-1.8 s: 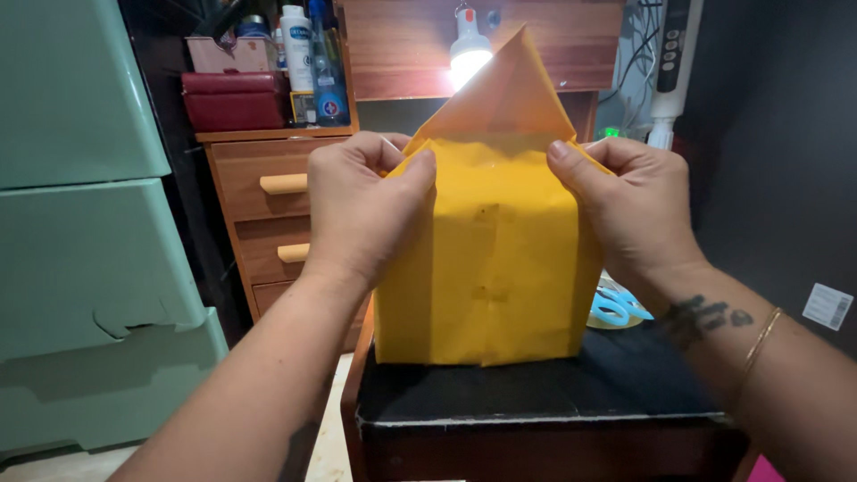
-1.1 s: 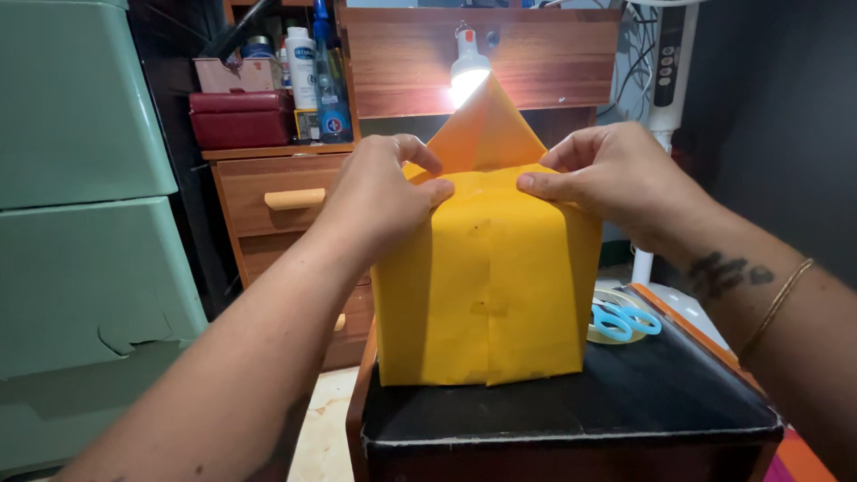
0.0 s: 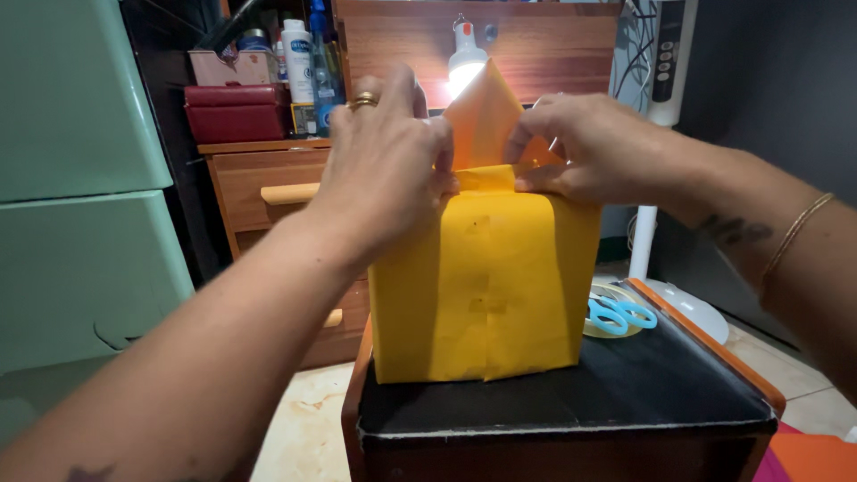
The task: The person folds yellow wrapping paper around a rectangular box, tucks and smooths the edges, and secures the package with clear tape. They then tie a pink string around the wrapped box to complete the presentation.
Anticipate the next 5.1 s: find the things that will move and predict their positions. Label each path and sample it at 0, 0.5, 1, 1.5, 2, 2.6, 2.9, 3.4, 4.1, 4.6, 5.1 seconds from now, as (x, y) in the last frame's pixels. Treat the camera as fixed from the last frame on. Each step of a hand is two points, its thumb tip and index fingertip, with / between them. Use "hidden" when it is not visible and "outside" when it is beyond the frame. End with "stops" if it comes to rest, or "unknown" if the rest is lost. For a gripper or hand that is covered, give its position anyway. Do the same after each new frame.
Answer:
box wrapped in yellow paper: (482, 281) (483, 284) (481, 284) (482, 283) (484, 268) (488, 274) (488, 270) (498, 264) (495, 264) (500, 264) (508, 265)
left hand: (444, 188)/(436, 169) (435, 193)/(439, 178) (405, 205)/(429, 198) (416, 191)/(415, 177) (438, 189)/(474, 160) (486, 143)/(470, 162) (488, 139)/(481, 154) (496, 167)/(475, 159) (469, 130)/(464, 148) (484, 174)/(478, 116) (490, 141)/(506, 84)
right hand: (517, 191)/(513, 162) (520, 197)/(517, 178) (535, 193)/(518, 195) (533, 180)/(522, 171) (536, 167)/(543, 152) (544, 106)/(534, 103) (510, 104)/(492, 81) (494, 39)/(492, 78) (560, 106)/(560, 78) (570, 157)/(562, 115) (552, 144)/(543, 89)

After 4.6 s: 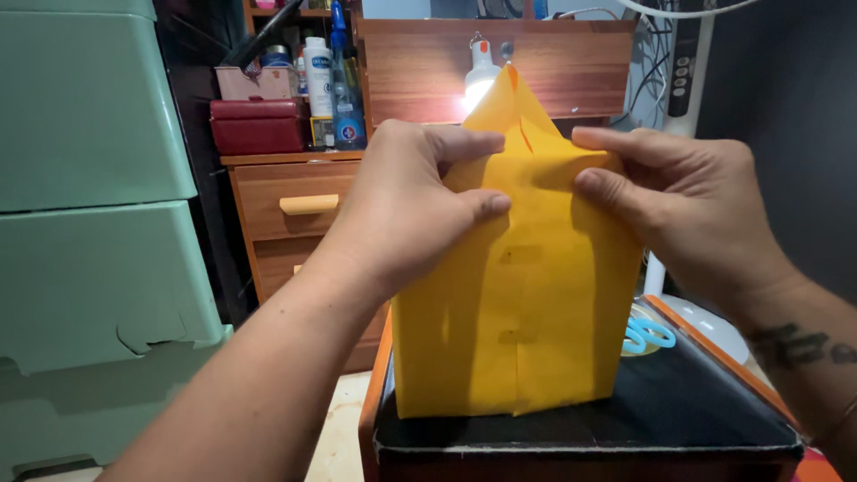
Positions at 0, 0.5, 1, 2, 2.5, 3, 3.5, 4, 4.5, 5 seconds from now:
box wrapped in yellow paper: (516, 287) (525, 288) (527, 305) (494, 274) (493, 321) (493, 324) (493, 319) (488, 323) stops
left hand: (502, 198)/(496, 141) (509, 166)/(525, 111) (522, 166)/(508, 121) (502, 330)/(477, 297) (492, 416)/(490, 392) (492, 409)/(486, 411) (483, 392)/(467, 393) (484, 398)/(462, 344) (493, 402)/(466, 341) (499, 403)/(471, 376)
right hand: (587, 182)/(579, 141) (570, 170)/(561, 116) (570, 168)/(556, 128) (545, 307)/(543, 295) (528, 397)/(520, 373) (536, 404)/(534, 398) (524, 386)/(535, 372) (515, 365)/(541, 324) (496, 269)/(496, 264) (526, 273)/(565, 256)

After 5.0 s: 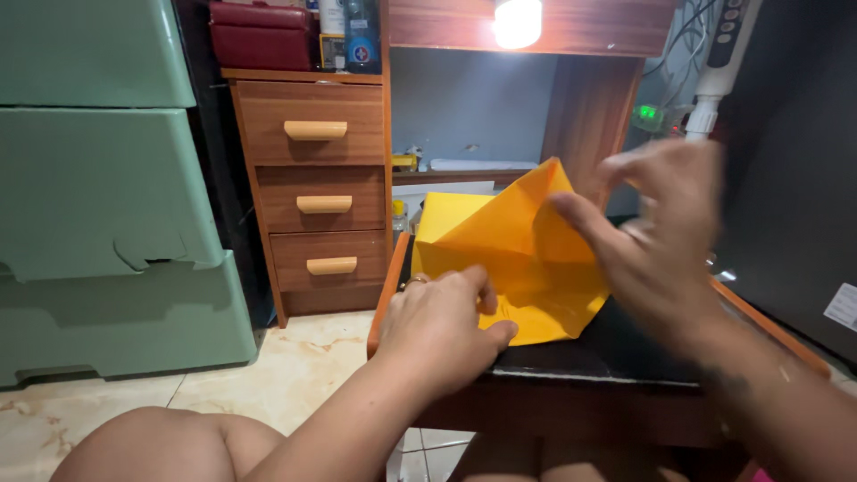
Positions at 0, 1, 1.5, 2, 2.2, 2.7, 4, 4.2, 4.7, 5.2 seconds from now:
box wrapped in yellow paper: (506, 257) (510, 251) (506, 248) (507, 258) (507, 259) (511, 257) (535, 192) (530, 183) (514, 177) (522, 181)
left hand: (511, 333)/(483, 307) (487, 340)/(483, 325) (511, 328)/(498, 329) (506, 309)/(491, 318) (503, 323)/(482, 326) (493, 336)/(484, 337) (524, 146)/(514, 131) (525, 117)/(511, 119) (518, 91)/(501, 97) (515, 87)/(509, 93)
right hand: (556, 202)/(600, 187) (533, 343)/(537, 332) (557, 325)/(546, 314) (545, 312)/(540, 313) (546, 318)/(544, 310) (584, 338)/(558, 325) (583, 131)/(583, 161) (581, 108)/(579, 137) (572, 93)/(565, 123) (565, 104)/(569, 121)

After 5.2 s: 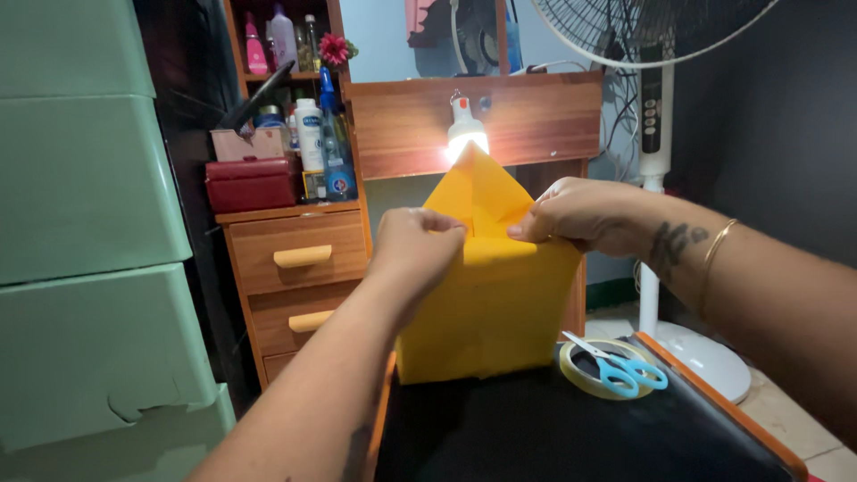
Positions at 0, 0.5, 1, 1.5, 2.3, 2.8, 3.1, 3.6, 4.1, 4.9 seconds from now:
box wrapped in yellow paper: (487, 303) (485, 309) (483, 311) (485, 312) (492, 330) (492, 328) (492, 332) (492, 336) (498, 335) (489, 332)
left hand: (463, 228)/(461, 230) (471, 248)/(456, 252) (475, 249)/(452, 253) (471, 240)/(457, 258) (463, 238)/(424, 239) (462, 244)/(442, 261) (465, 246)/(444, 254) (437, 259)/(404, 246) (452, 253)/(442, 224) (531, 309)/(483, 276)
right hand: (512, 230)/(521, 240) (519, 256)/(522, 256) (514, 237)/(514, 251) (511, 224)/(524, 242) (508, 233)/(523, 245) (525, 235)/(538, 242) (523, 240)/(526, 242) (525, 245)/(532, 244) (502, 253)/(529, 237) (581, 205)/(576, 186)

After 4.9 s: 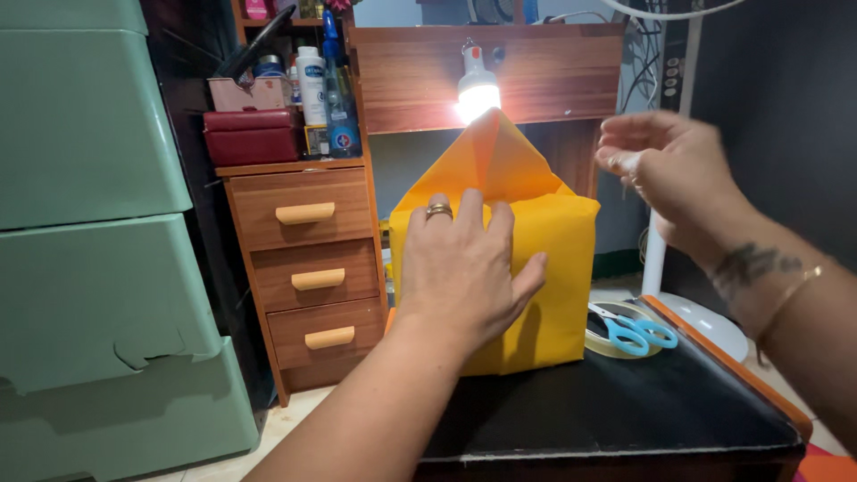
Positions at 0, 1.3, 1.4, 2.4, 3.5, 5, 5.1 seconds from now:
left hand: (539, 259)/(492, 225) (473, 240)/(447, 240) (444, 203)/(427, 203) (479, 210)/(431, 139) (496, 220)/(478, 189) (500, 217)/(474, 196) (496, 221)/(482, 195)
right hand: (595, 156)/(591, 137) (519, 213)/(499, 205) (520, 210)/(500, 202) (501, 208)/(498, 203) (499, 138)/(494, 130) (511, 147)/(505, 130) (508, 140)/(502, 121)

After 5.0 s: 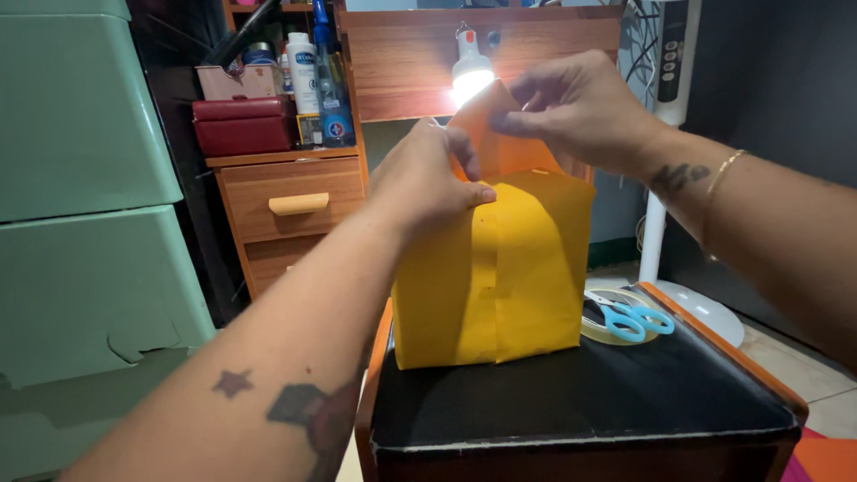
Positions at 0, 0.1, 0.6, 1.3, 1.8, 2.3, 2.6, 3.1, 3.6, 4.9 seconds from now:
left hand: (491, 199)/(464, 178) (487, 203)/(473, 177) (488, 202)/(480, 157) (490, 192)/(449, 138) (488, 195)/(482, 144) (485, 198)/(446, 160) (486, 196)/(452, 136) (485, 195)/(469, 145) (487, 178)/(444, 129) (477, 161)/(458, 161)
right hand: (502, 127)/(495, 110) (499, 119)/(492, 100) (506, 125)/(490, 112) (494, 133)/(489, 104) (490, 136)/(478, 118) (496, 131)/(489, 120) (494, 138)/(505, 122) (502, 156)/(506, 150) (487, 159)/(501, 142) (521, 150)/(508, 150)

